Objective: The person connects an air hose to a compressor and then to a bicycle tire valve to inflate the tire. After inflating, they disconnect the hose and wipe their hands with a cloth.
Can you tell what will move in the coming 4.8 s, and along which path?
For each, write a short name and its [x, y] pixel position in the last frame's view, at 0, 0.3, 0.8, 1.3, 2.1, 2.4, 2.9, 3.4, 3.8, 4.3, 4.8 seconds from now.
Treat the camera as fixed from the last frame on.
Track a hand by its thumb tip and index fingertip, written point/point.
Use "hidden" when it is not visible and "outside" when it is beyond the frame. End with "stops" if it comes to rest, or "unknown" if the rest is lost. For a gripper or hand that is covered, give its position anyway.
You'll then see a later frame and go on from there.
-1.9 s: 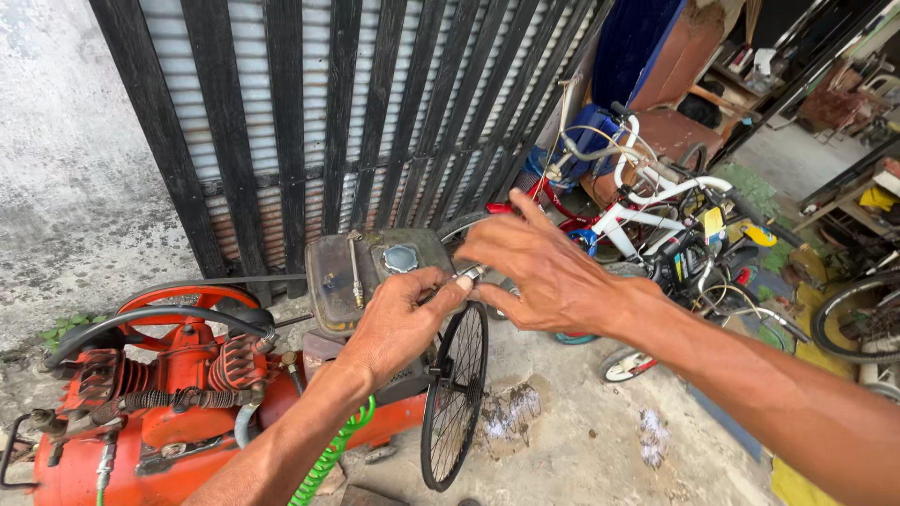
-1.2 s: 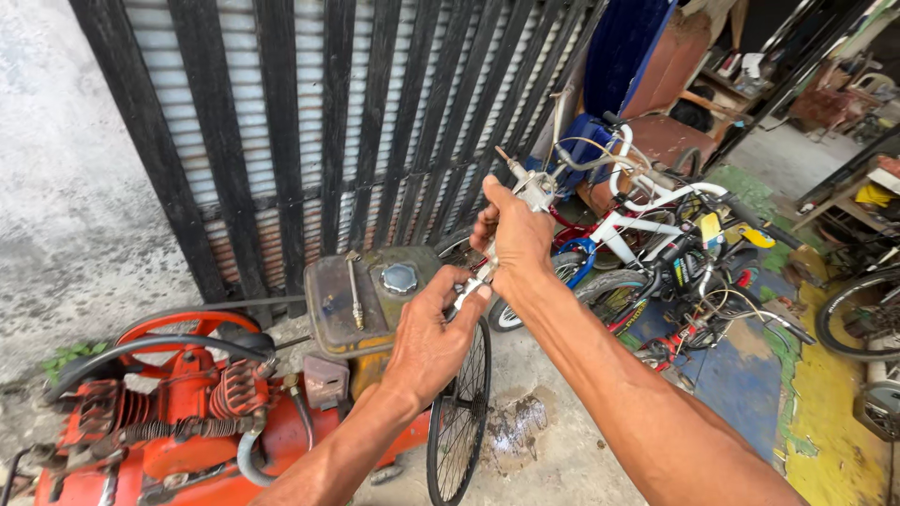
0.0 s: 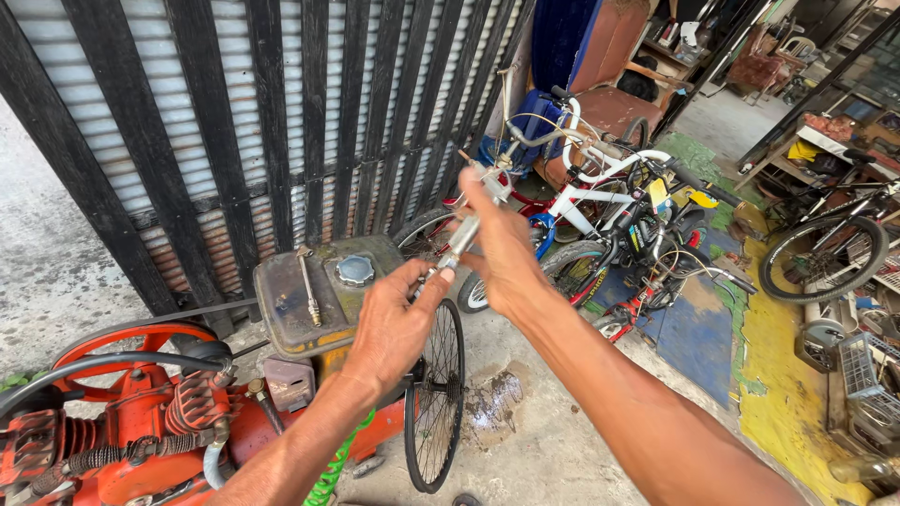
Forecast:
green coiled air hose: [335, 464] [319, 463] [319, 457] [334, 441] [332, 453] [337, 458] [305, 479] outside outside [271, 505] outside
silver air blow gun: [487, 194] [478, 229] hidden hidden hidden hidden hidden hidden [363, 262] stops
left hand: [446, 274]/[438, 293] [446, 270]/[435, 284] [437, 281]/[424, 308] [434, 318]/[412, 341] [440, 332]/[426, 337] [434, 327]/[423, 336] [377, 322]/[383, 326] [338, 317]/[341, 323] stops
right hand: [474, 184]/[472, 197] [460, 260]/[457, 218] [450, 303]/[442, 280] [452, 319]/[450, 304] [457, 335]/[448, 317] [450, 329]/[442, 315] [404, 322]/[390, 311] [362, 324]/[353, 320] [378, 321]/[359, 315] [405, 318]/[380, 316] [405, 322]/[379, 320]

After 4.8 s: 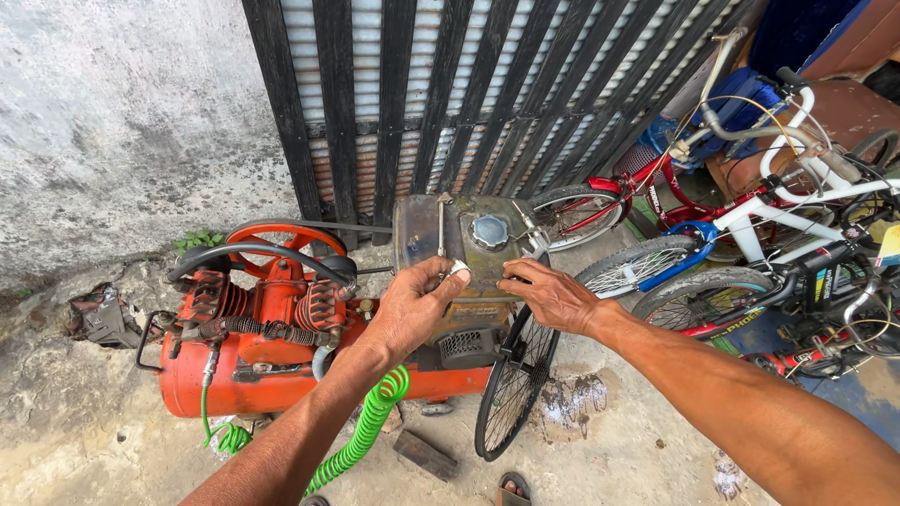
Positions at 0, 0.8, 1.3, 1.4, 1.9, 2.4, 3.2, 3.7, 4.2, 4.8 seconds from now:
green coiled air hose: [368, 426] [355, 433] [347, 423] [350, 416] [386, 401] [388, 408] [379, 425] [373, 420] [393, 401] [392, 409]
long metal tire inflator chuck: [442, 225] [442, 211] [454, 202] [480, 198] [566, 227] [575, 254] [591, 275] [592, 277] [598, 271] [597, 288]
left hand: [466, 275]/[464, 277] [450, 262]/[456, 257] [444, 250]/[445, 257] [454, 246]/[453, 258] [524, 251]/[516, 262] [547, 274]/[539, 272] [563, 297]/[552, 293] [564, 294]/[562, 279] [552, 297]/[544, 287] [553, 308]/[535, 306]
right hand: [527, 296]/[502, 285] [460, 260]/[433, 244] [462, 212]/[444, 197] [486, 209]/[472, 194] [564, 243]/[554, 222] [573, 269]/[562, 248] [588, 290]/[575, 275] [583, 294]/[575, 279] [586, 289]/[576, 273] [562, 309]/[559, 285]

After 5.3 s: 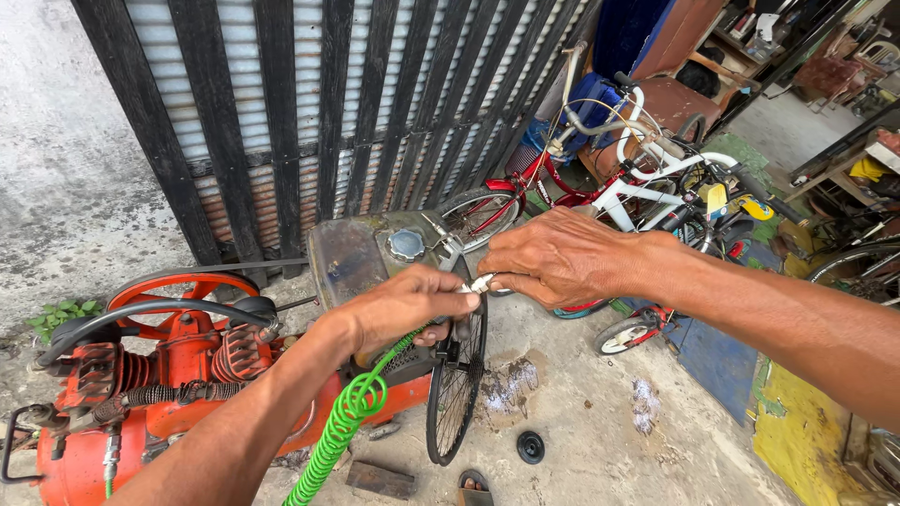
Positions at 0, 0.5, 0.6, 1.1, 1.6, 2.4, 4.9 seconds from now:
green coiled air hose: [339, 429] [322, 482] [325, 473] [323, 479] [264, 493] outside outside
long metal tire inflator chuck: [494, 280] [502, 279] [503, 275] [478, 272] [411, 147] [137, 48] hidden
left hand: [481, 301]/[469, 322] [484, 316]/[470, 305] [485, 314]/[471, 310] [466, 293]/[459, 296] [401, 249]/[400, 260] [175, 171]/[203, 201] outside
right hand: [500, 291]/[489, 273] [497, 297]/[490, 287] [503, 295]/[493, 282] [484, 282]/[472, 268] [426, 235]/[414, 227] [213, 189]/[198, 217] outside

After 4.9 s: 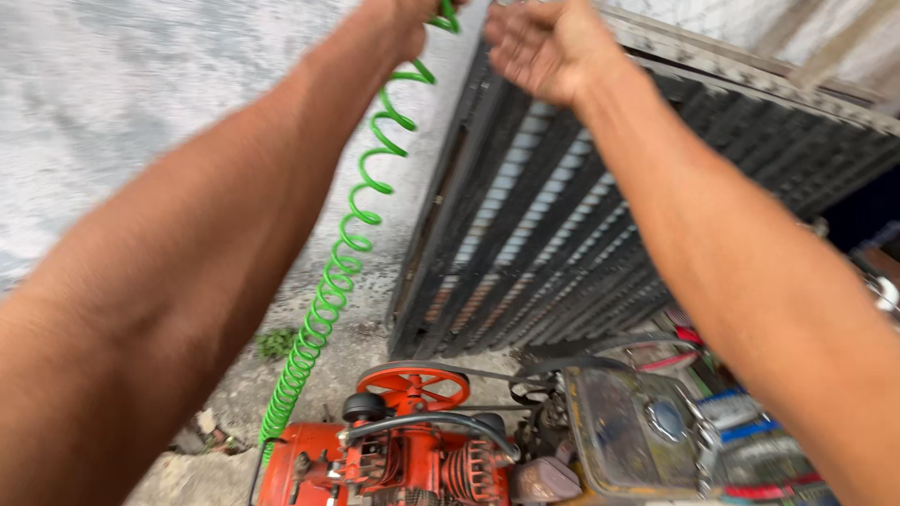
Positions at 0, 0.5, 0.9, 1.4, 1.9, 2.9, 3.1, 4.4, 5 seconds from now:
green coiled air hose: [340, 267] [396, 296] [439, 318] [491, 345] [491, 345] hidden hidden hidden hidden
silver air blow gun: [706, 453] [706, 453] [706, 453] [713, 452] [704, 443] outside outside outside outside
right hand: outside/[501, 4] [567, 240]/[551, 240] [599, 374]/[585, 367] [698, 480]/[705, 494] [693, 457]/[689, 464] outside outside outside outside

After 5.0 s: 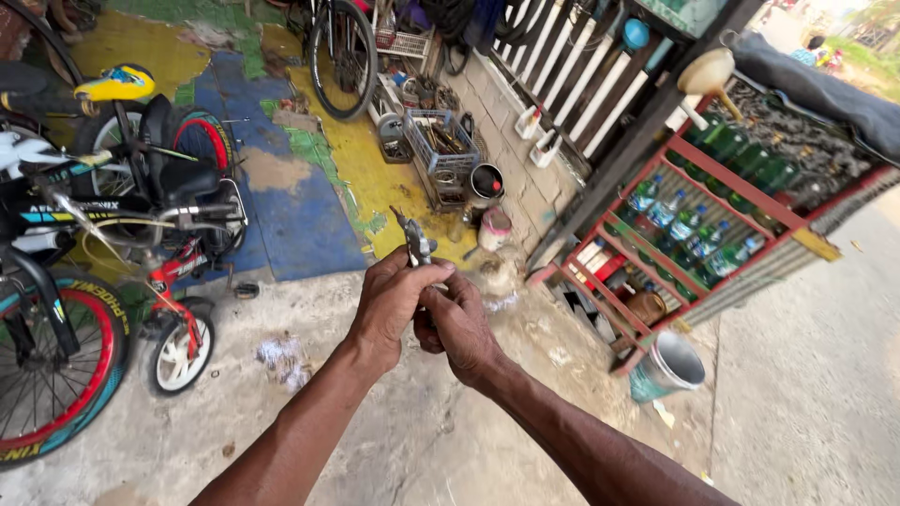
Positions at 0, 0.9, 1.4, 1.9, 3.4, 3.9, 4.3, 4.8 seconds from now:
silver air blow gun: [416, 242] [391, 82] [384, 31] outside outside outside outside outside
left hand: [441, 269]/[440, 268] [408, 89]/[406, 97] [397, 38]/[396, 39] outside/[359, 6] outside outside outside outside
right hand: [421, 289]/[418, 284] [399, 110]/[394, 114] [390, 51]/[383, 52] [351, 16]/[355, 9] outside outside outside outside

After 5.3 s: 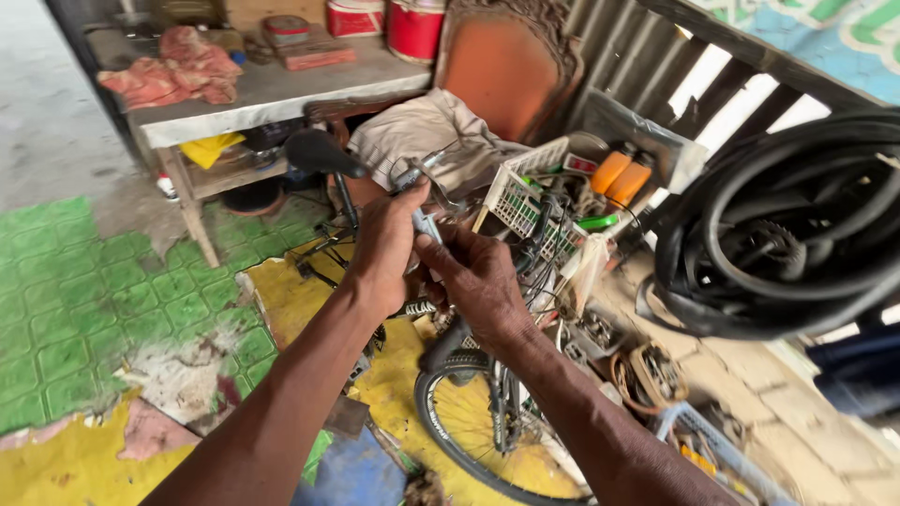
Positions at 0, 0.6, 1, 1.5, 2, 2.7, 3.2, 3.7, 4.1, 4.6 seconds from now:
silver air blow gun: [415, 190] [443, 166] [508, 169] [534, 175] [524, 188] hidden hidden hidden hidden hidden
left hand: [419, 180]/[435, 208] [415, 163]/[436, 189] [419, 148]/[433, 181] [455, 148]/[463, 175] [439, 153]/[449, 182] [432, 145]/[438, 176] [409, 140]/[421, 169] [352, 151]/[363, 178] [330, 183]/[343, 214] [224, 179]/[291, 223]
right hand: [422, 242]/[414, 254] [448, 196]/[444, 210] [503, 180]/[501, 196] [531, 180]/[528, 187] [529, 181]/[529, 185] [526, 180]/[522, 187] [483, 158]/[479, 163] [373, 143]/[381, 144] [352, 189]/[350, 198] [343, 206]/[310, 212]

